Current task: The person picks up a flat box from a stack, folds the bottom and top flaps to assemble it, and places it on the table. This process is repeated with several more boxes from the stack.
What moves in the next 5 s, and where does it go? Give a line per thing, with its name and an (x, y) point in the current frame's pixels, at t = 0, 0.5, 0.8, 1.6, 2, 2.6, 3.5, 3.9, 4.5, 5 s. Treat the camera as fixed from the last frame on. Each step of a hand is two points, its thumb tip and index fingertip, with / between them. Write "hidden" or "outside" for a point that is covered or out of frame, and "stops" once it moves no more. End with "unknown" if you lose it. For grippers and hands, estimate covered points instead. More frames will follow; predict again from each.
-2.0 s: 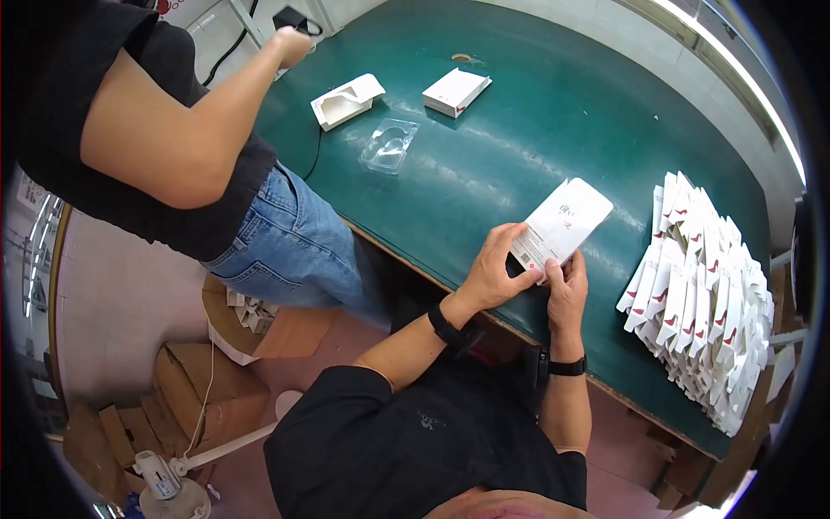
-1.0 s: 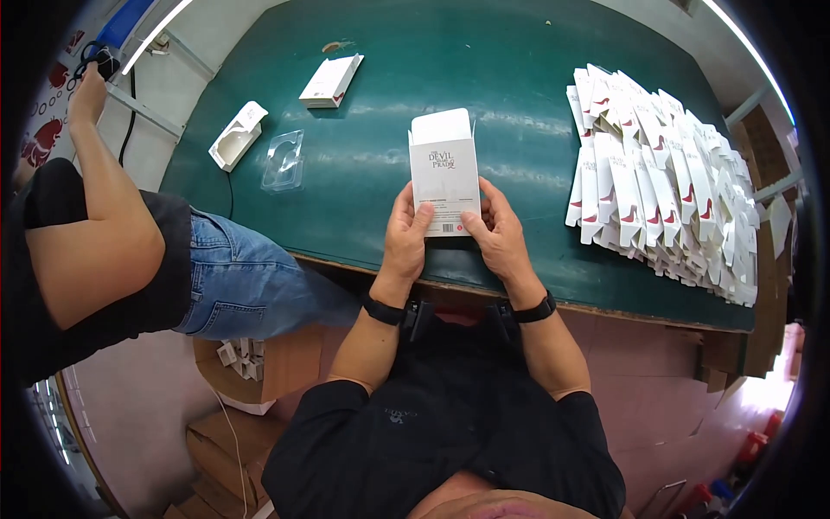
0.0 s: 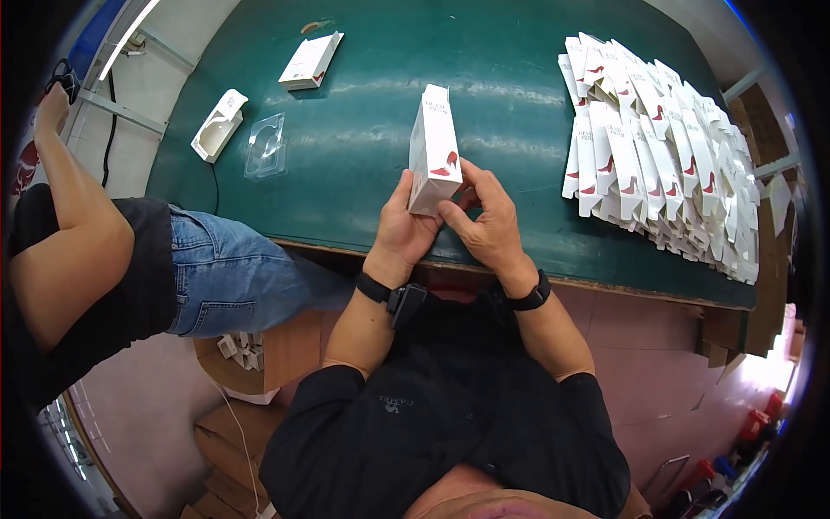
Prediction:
white carton with red shoe print: (434, 151) (440, 154) (434, 152) (427, 154) (430, 155) (433, 154) (429, 157) (428, 167) (451, 166) (454, 174)
left hand: (402, 171)/(438, 160) (409, 173)/(440, 165) (403, 174)/(430, 161) (411, 172)/(430, 156) (413, 172)/(431, 156) (423, 182)/(436, 158) (420, 182)/(426, 164) (418, 184)/(419, 170) (424, 181)/(429, 172) (423, 180)/(430, 174)
right hand: (443, 205)/(456, 160) (451, 198)/(459, 170) (451, 197)/(457, 180) (469, 182)/(481, 154) (483, 175)/(492, 155) (451, 197)/(453, 174) (457, 210)/(453, 194) (463, 234)/(453, 206) (490, 216)/(480, 204) (494, 218)/(485, 208)

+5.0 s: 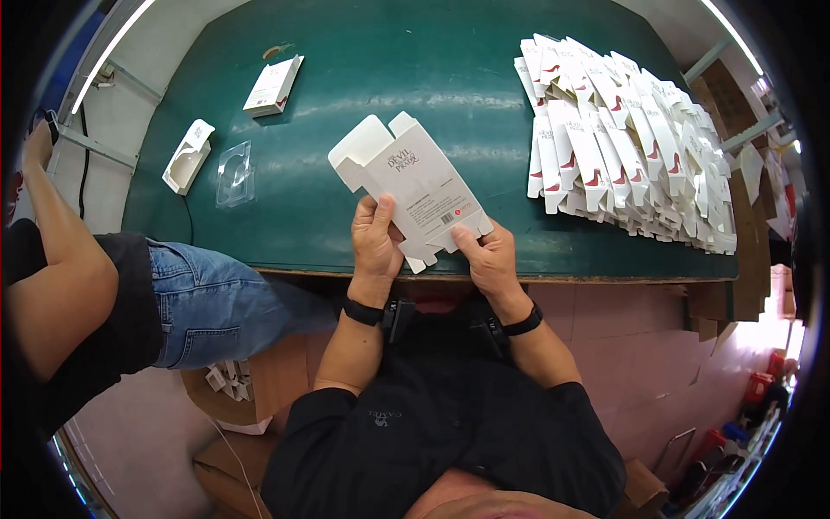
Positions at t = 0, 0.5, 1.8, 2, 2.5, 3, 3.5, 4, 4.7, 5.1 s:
white carton with red shoe print: (411, 189) (528, 135) hidden hidden hidden hidden hidden hidden hidden hidden
white carton with red shoe print: (272, 87) (272, 87) (272, 87) (272, 87) (272, 86) (293, 78) (404, 79) (467, 162) (420, 159) (424, 165)
left hand: (382, 199)/(388, 192) (371, 199)/(384, 199) (349, 110)/(328, 100) (321, 102)/(295, 92) (286, 100)/(245, 97) (303, 98)/(263, 94) (403, 127)/(357, 95) (464, 231)/(419, 174) (392, 175)/(414, 168) (393, 179)/(419, 173)
right hand: (454, 228)/(445, 219) (572, 211)/(567, 194) (572, 253)/(571, 241) (517, 257)/(516, 245) (511, 257)/(512, 245) (507, 256)/(509, 243) (490, 241)/(491, 226) (454, 209)/(465, 178) (431, 218)/(441, 183) (431, 220)/(444, 188)

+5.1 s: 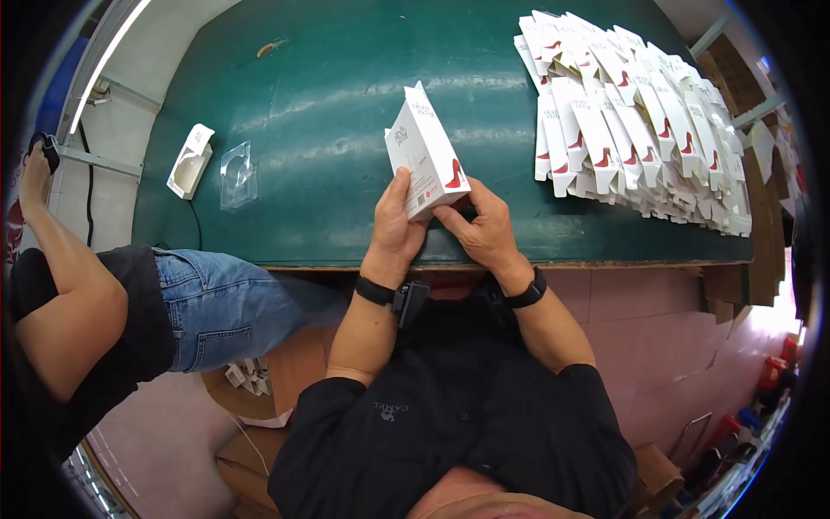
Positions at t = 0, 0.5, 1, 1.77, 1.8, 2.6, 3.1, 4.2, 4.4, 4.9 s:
white carton with red shoe print: (425, 153) (426, 158) (416, 162) (419, 160) (419, 161) (416, 159) (409, 160) (449, 176) (479, 168) (725, 95)
left hand: (396, 169)/(423, 161) (398, 174)/(426, 164) (394, 170)/(417, 155) (394, 173)/(420, 156) (393, 173)/(420, 156) (395, 176)/(423, 155) (399, 181)/(422, 158) (408, 177)/(422, 171) (409, 182)/(430, 183) (426, 186)/(440, 188)
right hand: (436, 210)/(448, 176) (444, 204)/(449, 180) (448, 197)/(464, 157) (451, 186)/(464, 156) (447, 188)/(460, 157) (429, 212)/(446, 177) (453, 210)/(446, 197) (490, 219)/(484, 210) (521, 218)/(516, 209) (738, 158)/(743, 138)

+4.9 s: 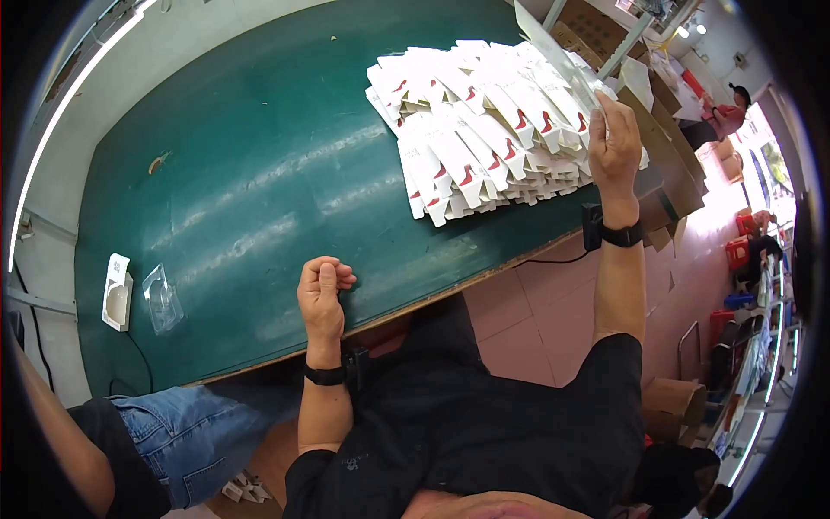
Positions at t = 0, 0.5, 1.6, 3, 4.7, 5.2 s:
white carton with red shoe print: (564, 65) (558, 87) (539, 93) stops
left hand: (322, 264)/(335, 261) (330, 264)/(337, 261) (352, 259)/(352, 257) (345, 275)/(340, 265) (387, 283)/(380, 266) unknown
right hand: (598, 112)/(598, 92) (579, 125)/(575, 96) (486, 239)/(477, 225) (411, 273)/(408, 264) (583, 143)/(586, 112) (576, 134)/(568, 108)

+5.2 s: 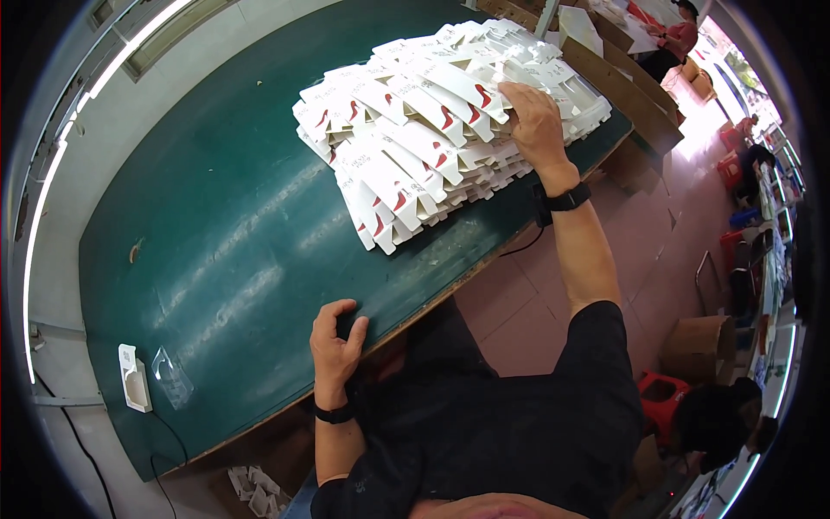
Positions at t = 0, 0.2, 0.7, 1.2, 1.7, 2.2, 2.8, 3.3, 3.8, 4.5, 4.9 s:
white carton with red shoe print: (469, 75) (471, 71) (469, 75) (332, 291) (293, 300) (304, 290) (302, 295) (299, 291) (278, 304) (298, 304) (302, 301)
right hand: (518, 109)/(501, 84) (521, 106)/(507, 86) (529, 119)/(521, 95) (401, 294)/(384, 286) (366, 314)/(340, 298) (354, 308)/(346, 274) (352, 308)/(345, 277) (352, 306)/(341, 279) (343, 318)/(328, 311) (340, 304)/(335, 279) (339, 298)/(334, 281)

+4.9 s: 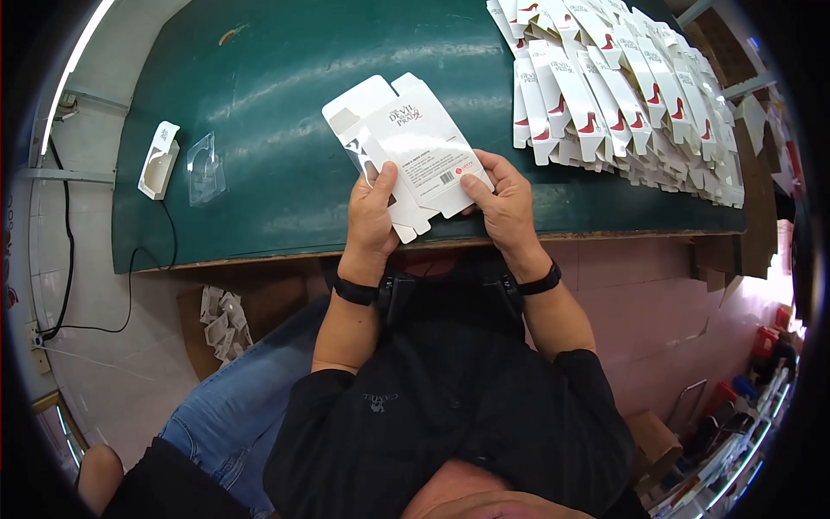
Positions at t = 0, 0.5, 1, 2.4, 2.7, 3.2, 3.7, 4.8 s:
white carton with red shoe print: (406, 156) (413, 153) (410, 149) (371, 155) (364, 151) (368, 152) (392, 154) (437, 182)
left hand: (390, 163)/(404, 147) (389, 161)/(395, 144) (403, 178)/(387, 151) (405, 205)/(359, 140) (368, 182)/(368, 141) (320, 169)/(378, 133) (332, 170)/(385, 137) (382, 223)/(369, 134)
right hand: (463, 175)/(463, 155) (471, 174)/(470, 152) (465, 187)/(464, 165) (420, 218)/(427, 167) (410, 227)/(426, 158) (410, 222)/(421, 157) (431, 197)/(439, 144) (464, 210)/(482, 119)

